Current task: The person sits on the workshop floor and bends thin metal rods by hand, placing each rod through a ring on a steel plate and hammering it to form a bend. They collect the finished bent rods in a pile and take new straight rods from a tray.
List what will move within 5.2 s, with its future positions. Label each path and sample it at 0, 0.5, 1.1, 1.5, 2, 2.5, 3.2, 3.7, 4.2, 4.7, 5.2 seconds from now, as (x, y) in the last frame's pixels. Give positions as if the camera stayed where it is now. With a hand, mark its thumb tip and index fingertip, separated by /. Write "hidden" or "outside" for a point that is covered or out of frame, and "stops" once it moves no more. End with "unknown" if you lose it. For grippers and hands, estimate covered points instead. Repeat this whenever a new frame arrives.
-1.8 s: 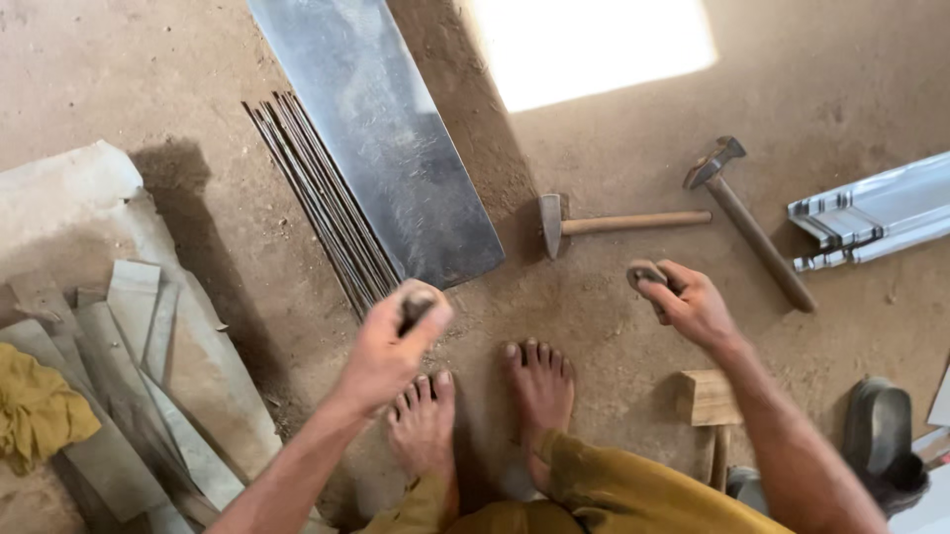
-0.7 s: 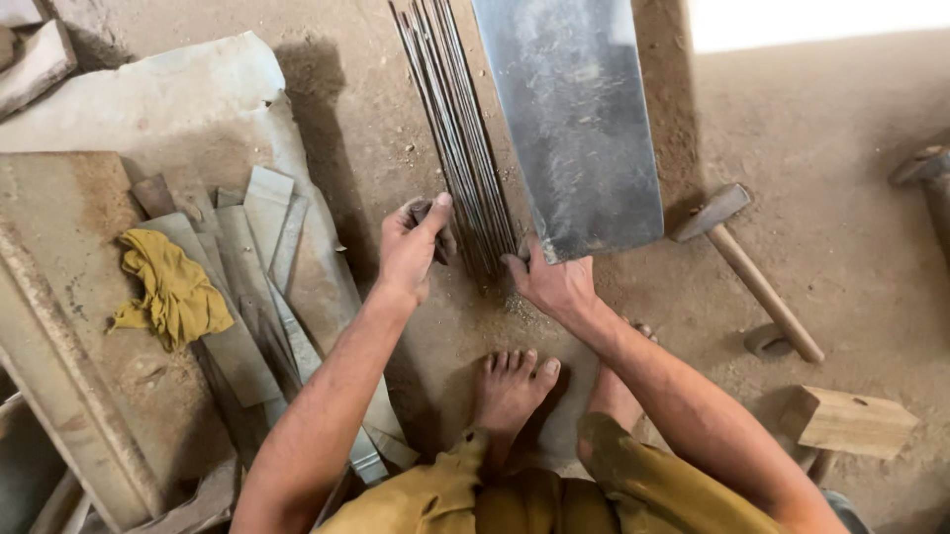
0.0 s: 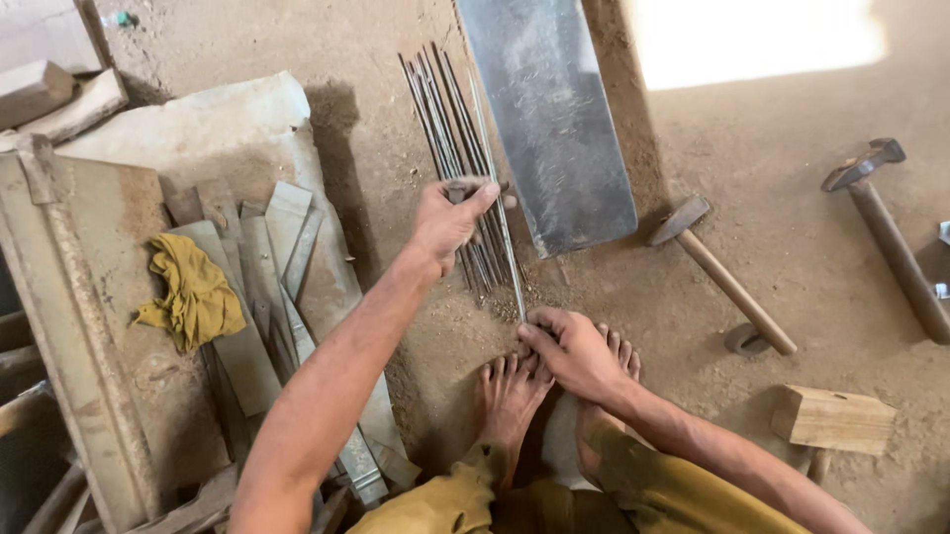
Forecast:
short steel chisel: (460, 193) (564, 100) outside (573, 35) (571, 43) (578, 66) (575, 66) (510, 57) (476, 184) (445, 299) (445, 299)
cross-peen hammer with light wooden handle: (720, 274) (720, 274) (720, 274) (720, 274) (722, 271) (826, 180) (700, 164) (691, 329) stops
thin metal rod: (497, 200) (589, 78) (560, 81) (565, 90) (567, 84) (567, 84) (567, 84) (567, 84) (573, 112) (591, 226) (475, 267)
left hand: (495, 185)/(499, 185) (607, 92)/(594, 98) (551, 2)/(515, 22) (586, 67)/(589, 40) (583, 71)/(585, 45) (591, 86)/(599, 67) (596, 90)/(601, 64) (528, 74)/(532, 64) (520, 238)/(508, 186) (546, 224)/(541, 234) (456, 205)/(485, 217)
right hand: (522, 332)/(524, 346) (583, 224)/(587, 204) (593, 258)/(586, 224) (595, 253)/(589, 221) (675, 264)/(711, 227) (770, 244)/(744, 255) (683, 241)/(692, 254) (642, 179)/(665, 150) (645, 197)/(630, 212) (613, 228)/(604, 224) (578, 263)/(564, 241)

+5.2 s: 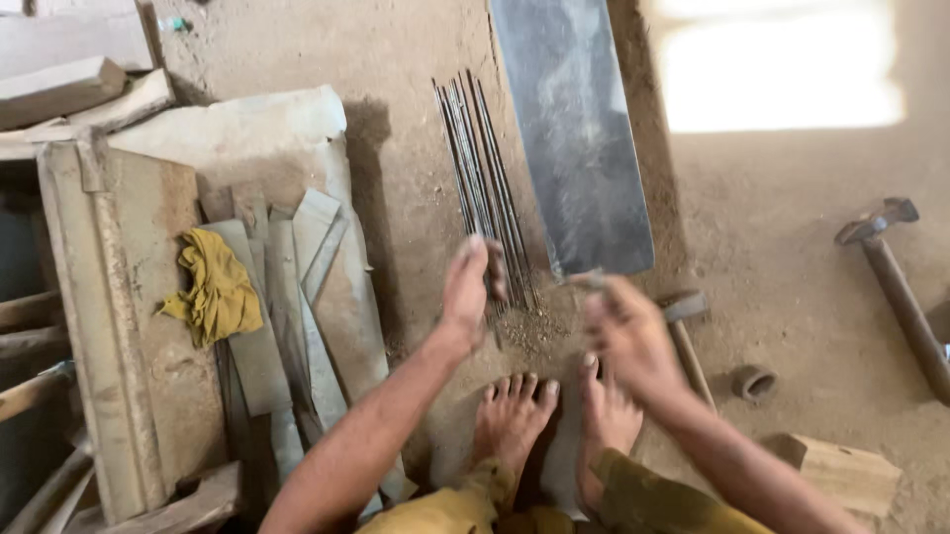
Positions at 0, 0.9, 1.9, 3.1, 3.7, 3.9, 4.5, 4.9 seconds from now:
short steel chisel: (462, 318) (462, 318) (462, 318) (491, 300) (601, 85) (589, 45) (612, 70) (612, 82)
thin metal rod: (491, 289) (428, 222) hidden hidden hidden hidden hidden hidden
thin metal rod: hidden hidden (658, 147) (590, 109) (591, 125) (590, 120) (592, 132) (593, 131)
left hand: (475, 227)/(501, 241) (447, 217)/(436, 193) (651, 160)/(663, 147) (474, 315)/(482, 307) (573, 120)/(583, 110) (590, 68)/(589, 47) (601, 115)/(618, 78) (611, 121)/(624, 98)
right hand: (590, 294)/(578, 271) (515, 277)/(527, 268) (619, 236)/(619, 236) (607, 290)/(604, 257) (606, 291)/(602, 258) (606, 294)/(602, 260) (606, 295)/(605, 262) (676, 352)/(715, 322)

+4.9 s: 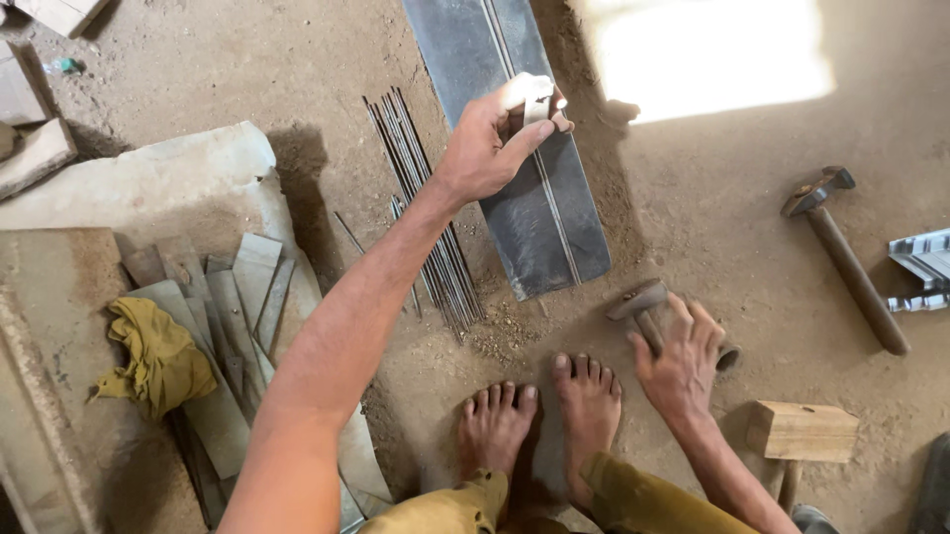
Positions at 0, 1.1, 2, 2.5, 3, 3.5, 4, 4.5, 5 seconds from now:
short steel chisel: (537, 107) (532, 105) (531, 125) (546, 125) (505, 73) (472, 216) (444, 334) stops
cross-peen hammer with light wooden handle: (661, 341) hidden (610, 168) (622, 167) (628, 377) stops
thin metal rod: (534, 148) (534, 148) (534, 148) (534, 148) (534, 148) (595, 106) (569, 346) (561, 307) (568, 349)
left hand: (549, 124)/(559, 99) (558, 123)/(564, 113) (562, 133)/(559, 134) (556, 142)/(569, 123) (530, 76)/(534, 65) (461, 383)/(454, 365) (554, 336)/(552, 336) (545, 329)/(551, 321) (532, 359)/(544, 347)
right hand: (641, 338)/(674, 304) (648, 310)/(654, 321) (635, 211)/(647, 226) (649, 282)/(657, 271) (664, 275)/(677, 244) (636, 186)/(629, 191) (611, 342)/(604, 323) (590, 275)/(580, 262) unknown

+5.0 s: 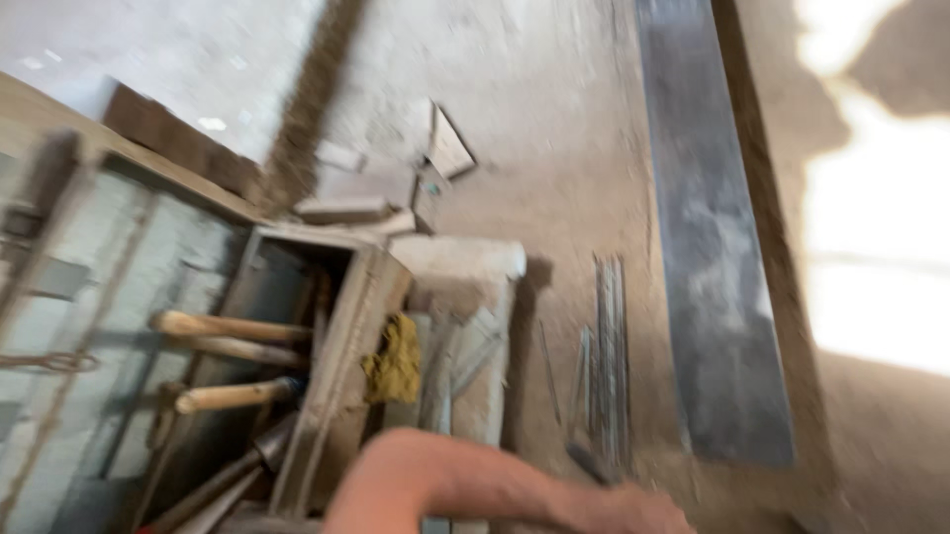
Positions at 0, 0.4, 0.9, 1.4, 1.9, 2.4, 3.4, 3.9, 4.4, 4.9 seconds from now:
short steel chisel: (589, 463) (589, 463) (589, 463) (589, 463) (589, 463) (589, 463) (589, 463) (632, 395) (682, 316) (746, 301)
thin metal rod: outside outside outside (564, 455) (531, 379) hidden hidden hidden hidden hidden
thin metal rod: hidden hidden hidden hidden hidden (647, 387) (740, 336) stops
left hand: outside outside outside (569, 422)/(577, 438) (569, 394)/(530, 359) (625, 369)/(611, 354) (743, 297)/(721, 304) (585, 488)/(600, 475) (687, 345)/(697, 336) (760, 320)/(763, 310)

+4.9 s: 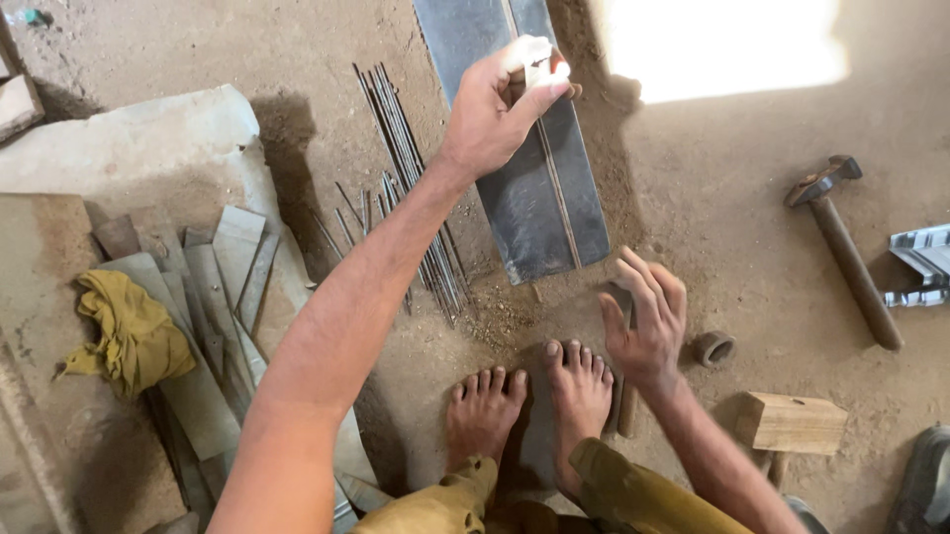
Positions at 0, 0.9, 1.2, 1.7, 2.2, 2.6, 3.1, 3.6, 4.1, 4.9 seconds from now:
short steel chisel: (537, 70) (554, 87) (559, 98) (551, 84) (508, 342) hidden hidden hidden (443, 330) (443, 330)
cross-peen hammer with light wooden handle: (629, 389) (756, 260) (802, 213) (642, 389) stops
thin metal rod: (540, 131) (540, 131) (540, 131) (540, 131) (590, 100) (570, 289) (557, 288) (525, 308) (386, 292) hidden
left hand: (557, 90)/(558, 74) (575, 107)/(581, 99) (575, 111)/(582, 100) (570, 101)/(571, 86) (483, 344)/(497, 343) (553, 313)/(541, 284) (545, 270)/(529, 282) (513, 299)/(526, 302) (358, 231)/(401, 244) (400, 218)/(392, 198)
right hand: (602, 301)/(627, 266) (743, 161)/(711, 168) (664, 184)/(662, 197) (648, 244)/(669, 209) (621, 168)/(608, 176) (574, 292)/(564, 276) (580, 265)/(579, 258) (587, 317)/(576, 314) (462, 315)/(459, 299) (484, 285)/(481, 279)

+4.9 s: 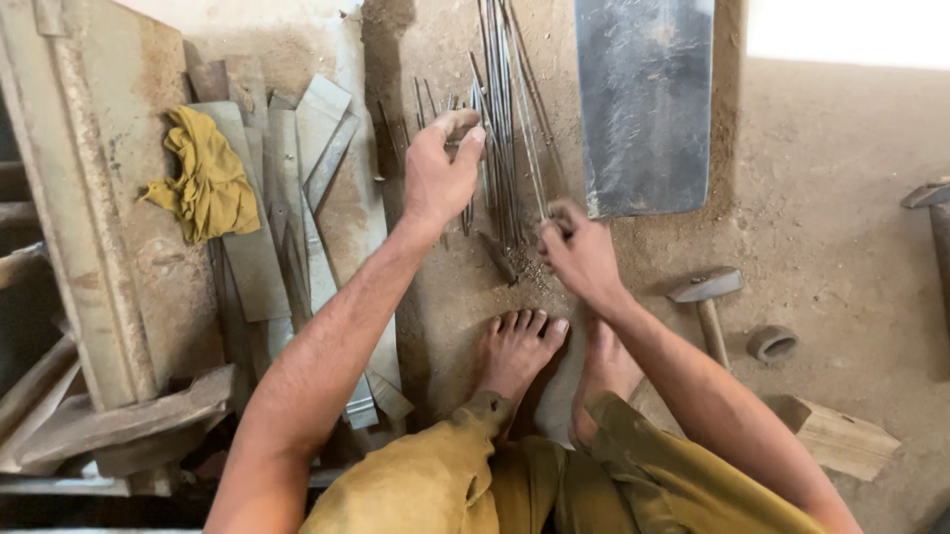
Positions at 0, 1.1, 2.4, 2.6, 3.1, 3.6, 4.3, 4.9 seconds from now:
short steel chisel: (499, 260) (499, 260) outside outside (708, 7) (706, 5) (604, 243) (527, 254)
cross-peen hammer with light wooden handle: (711, 323) (711, 323) (711, 323) (725, 317) outside outside (731, 342) (731, 342)
thin metal rod: (527, 126) (674, 29) (687, 10) (687, 10) (687, 10) (687, 10) (679, 12) (717, 161)
left hand: (479, 134)/(474, 113) (670, 17)/(619, 21) (700, 4)/outside (711, 7)/outside (717, 35)/(727, 9) (715, 29)/(728, 1) (590, 266)/(596, 252) (642, 168)/(618, 157)
right hand: (546, 226)/(542, 221) (646, 229)/(650, 179) (675, 266)/(709, 230) (694, 335)/(730, 319) (812, 128)/(798, 152) (751, 166)/(751, 200) (652, 77)/(688, 53) (668, 194)/(661, 185)

